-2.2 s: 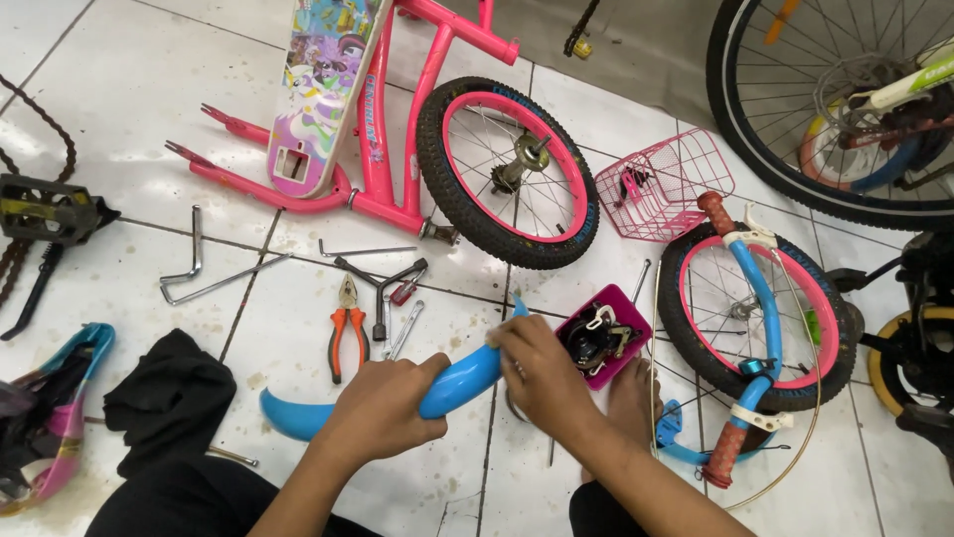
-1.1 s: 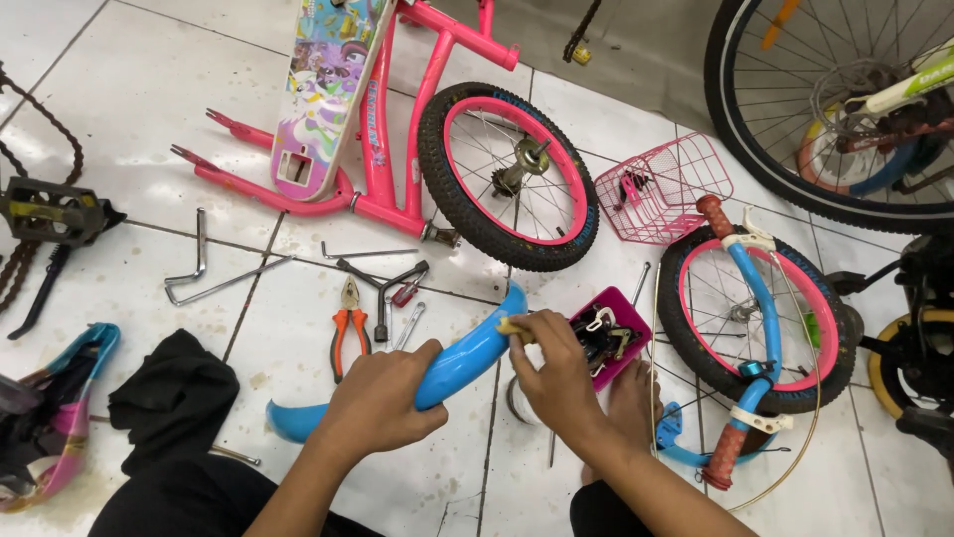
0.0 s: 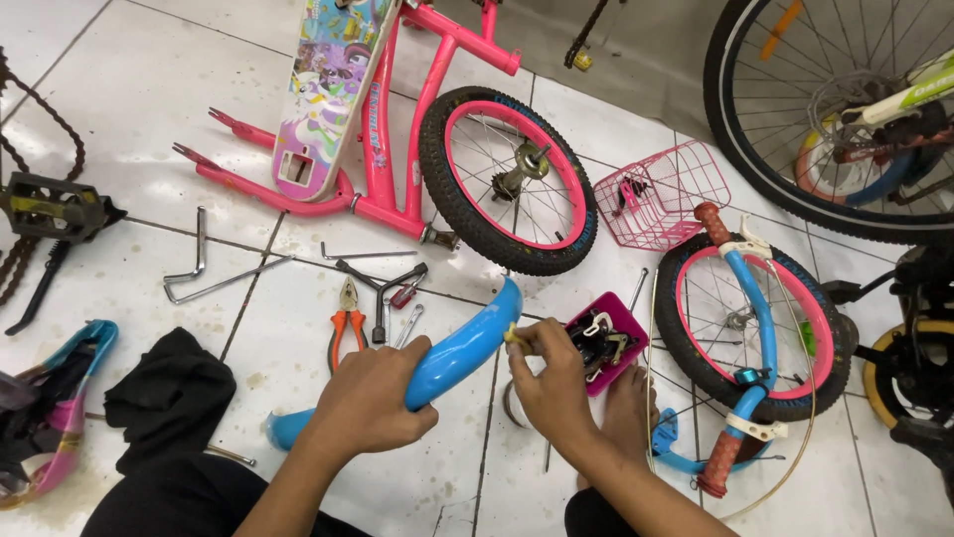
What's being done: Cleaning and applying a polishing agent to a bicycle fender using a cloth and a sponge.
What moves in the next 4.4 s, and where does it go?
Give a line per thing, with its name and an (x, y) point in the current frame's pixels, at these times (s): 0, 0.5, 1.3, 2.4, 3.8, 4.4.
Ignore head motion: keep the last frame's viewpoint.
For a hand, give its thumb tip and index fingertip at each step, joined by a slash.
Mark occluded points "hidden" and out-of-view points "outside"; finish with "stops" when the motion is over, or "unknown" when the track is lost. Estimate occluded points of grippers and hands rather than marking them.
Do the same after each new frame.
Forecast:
curved blue bicycle fender: (428, 379) (429, 383) (446, 394) (440, 393) (423, 381) (410, 384)
small yellow sponge: (513, 337) (507, 322) (509, 327) (494, 327) (508, 334) (493, 330)
left hand: (422, 411)/(414, 373) (424, 415)/(419, 378) (424, 419)/(426, 383) (422, 418)/(424, 378) (414, 419)/(407, 384) (389, 422)/(390, 391)
right hand: (512, 349)/(515, 341) (512, 343)/(504, 315) (522, 342)/(503, 321) (502, 341)/(492, 327) (506, 344)/(511, 342) (502, 348)/(489, 327)

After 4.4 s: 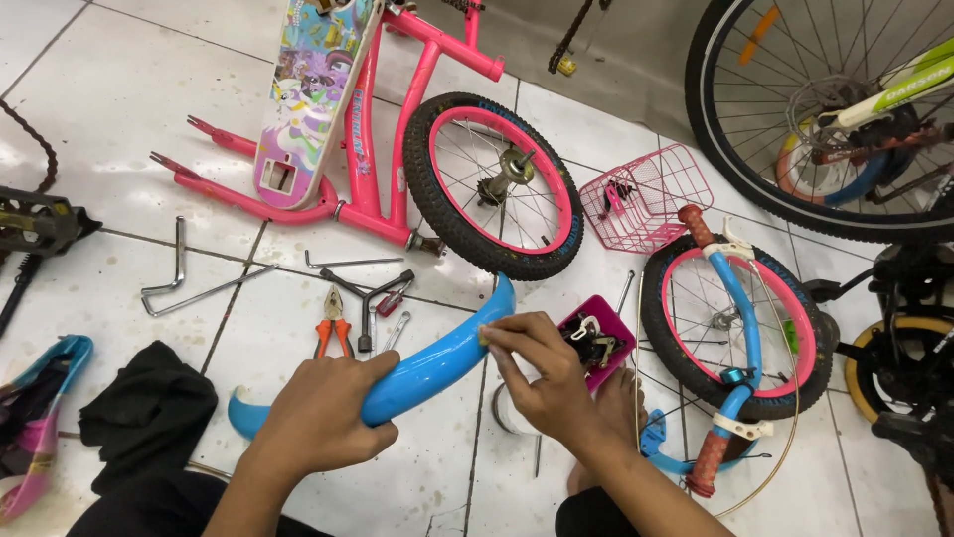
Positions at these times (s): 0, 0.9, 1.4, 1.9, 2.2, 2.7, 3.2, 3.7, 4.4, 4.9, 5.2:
curved blue bicycle fender: (400, 389) (410, 396) (415, 397) (419, 390) (422, 391) (419, 377) (416, 372) (414, 372) (418, 371) (423, 388) (431, 387)
small yellow sponge: (483, 334) (493, 329) (496, 322) (479, 333) (478, 333) (477, 333) (458, 352) (501, 309) (499, 314) (441, 355) (480, 327)
left hand: (379, 428)/(379, 397) (380, 426)/(377, 414) (391, 427)/(384, 413) (404, 423)/(397, 392) (414, 424)/(398, 395) (416, 410)/(403, 377) (411, 409)/(396, 374) (407, 410)/(397, 364) (415, 414)/(400, 370) (420, 418)/(403, 384) (419, 415)/(404, 383)
right hand: (492, 352)/(479, 331) (503, 342)/(493, 322) (504, 337)/(495, 314) (487, 349)/(476, 328) (480, 354)/(467, 335) (484, 349)/(475, 325) (465, 370)/(461, 359) (502, 324)/(504, 319) (502, 332)/(502, 320) (452, 373)/(443, 353) (484, 338)/(475, 324)

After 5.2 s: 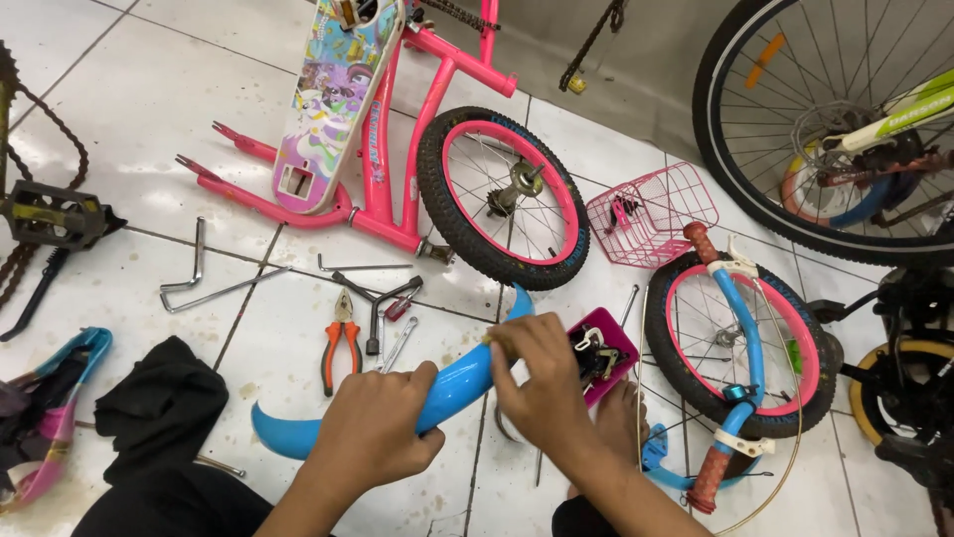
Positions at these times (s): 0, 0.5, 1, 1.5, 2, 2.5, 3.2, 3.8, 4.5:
small yellow sponge: (492, 340) (445, 377) (466, 361) (505, 337) (494, 348) (480, 361) (514, 341) (461, 375) (463, 384)
right hand: (496, 351)/(487, 337) (458, 397)/(444, 380) (476, 376)/(466, 360) (509, 347)/(500, 333) (504, 359)/(491, 343) (488, 378)/(475, 360) (512, 353)/(507, 336) (470, 389)/(461, 370) (471, 401)/(459, 380)

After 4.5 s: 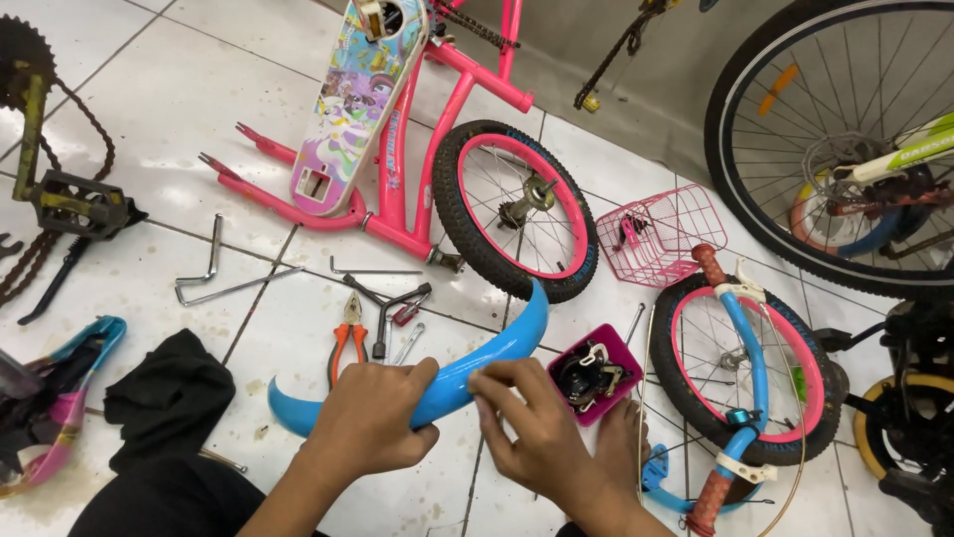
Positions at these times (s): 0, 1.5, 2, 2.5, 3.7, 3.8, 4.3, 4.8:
curved blue bicycle fender: (443, 392) (446, 389) (454, 394) (460, 395) (476, 400) (478, 397) (477, 384) (466, 380)
small yellow sponge: (473, 385) (518, 339) (511, 342) (511, 348) hidden hidden (546, 364) (530, 319)
left hand: (422, 422)/(413, 394) (420, 420)/(417, 392) (424, 423)/(425, 396) (426, 418)/(428, 395) (443, 418)/(448, 397) (448, 417)/(448, 395) (420, 415)/(426, 378) (453, 417)/(439, 395)
right hand: (479, 403)/(469, 381) (518, 350)/(514, 333) (517, 357)/(513, 336) (518, 364)/(511, 343) (531, 414)/(502, 371) (532, 408)/(501, 371) (544, 378)/(522, 348) (532, 347)/(527, 316)

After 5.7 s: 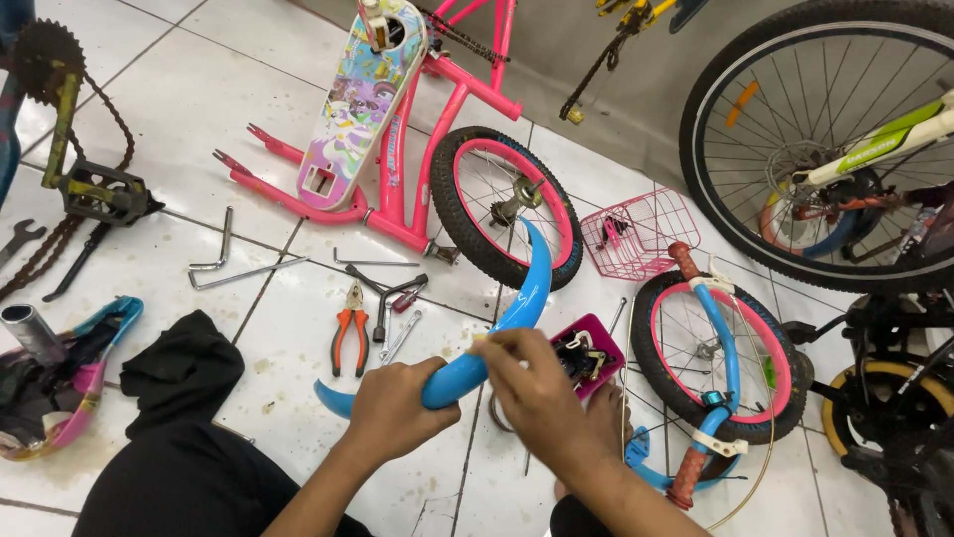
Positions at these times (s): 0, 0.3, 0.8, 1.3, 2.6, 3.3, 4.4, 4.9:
curved blue bicycle fender: (459, 376) (477, 354) (471, 354) (480, 348) (475, 363) (463, 370) (441, 389) (437, 396)
small yellow sponge: (480, 343) (446, 369) (444, 373) (454, 366) (457, 383) (498, 336) (460, 365) (456, 374)
right hand: (486, 366)/(476, 345) (456, 403)/(442, 379) (458, 403)/(440, 381) (461, 397)/(445, 374) (469, 417)/(456, 395) (502, 357)/(498, 342) (471, 395)/(460, 377) (471, 403)/(458, 391)

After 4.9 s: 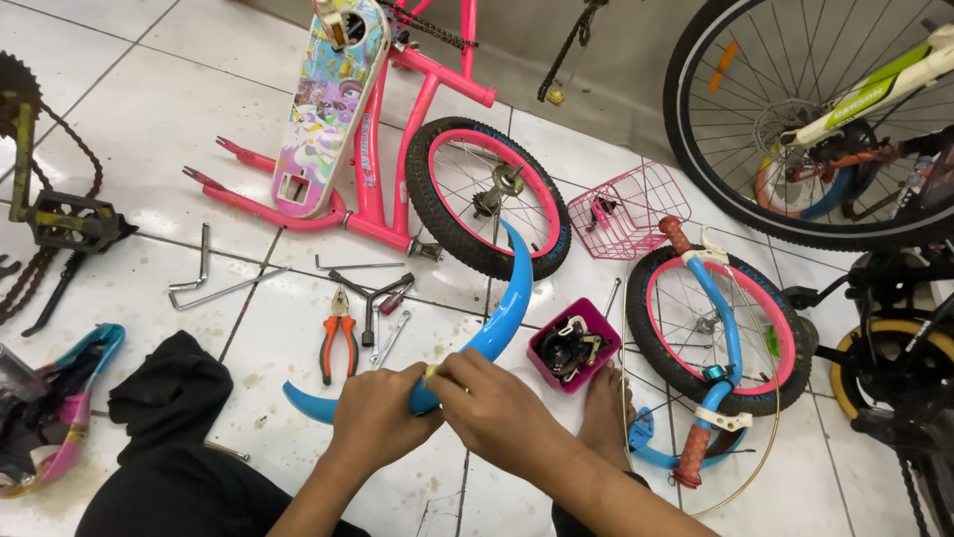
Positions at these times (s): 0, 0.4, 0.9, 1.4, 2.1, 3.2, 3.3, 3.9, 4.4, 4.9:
curved blue bicycle fender: (422, 397) (424, 395) (421, 393) (452, 356) (449, 386) (430, 386) (442, 376) (447, 356) (448, 350) (429, 367)
small yellow sponge: (431, 373) (430, 372) (428, 371) (427, 376) hidden (443, 351) (467, 335) (432, 372) (430, 368) (460, 325)
left hand: (434, 410)/(419, 402) (435, 411)/(422, 399) (430, 408)/(422, 392) (443, 412)/(433, 379) (443, 417)/(432, 392) (433, 412)/(422, 397) (431, 413)/(420, 401) (448, 416)/(435, 394) (449, 414)/(437, 397) (448, 408)/(444, 372)
right hand: (448, 401)/(433, 390) (445, 402)/(427, 382) (446, 405)/(422, 380) (447, 400)/(427, 384) (477, 371)/(461, 352) (453, 378)/(444, 359) (473, 356)/(463, 337) (443, 400)/(425, 379) (444, 395)/(425, 373) (470, 347)/(460, 326)

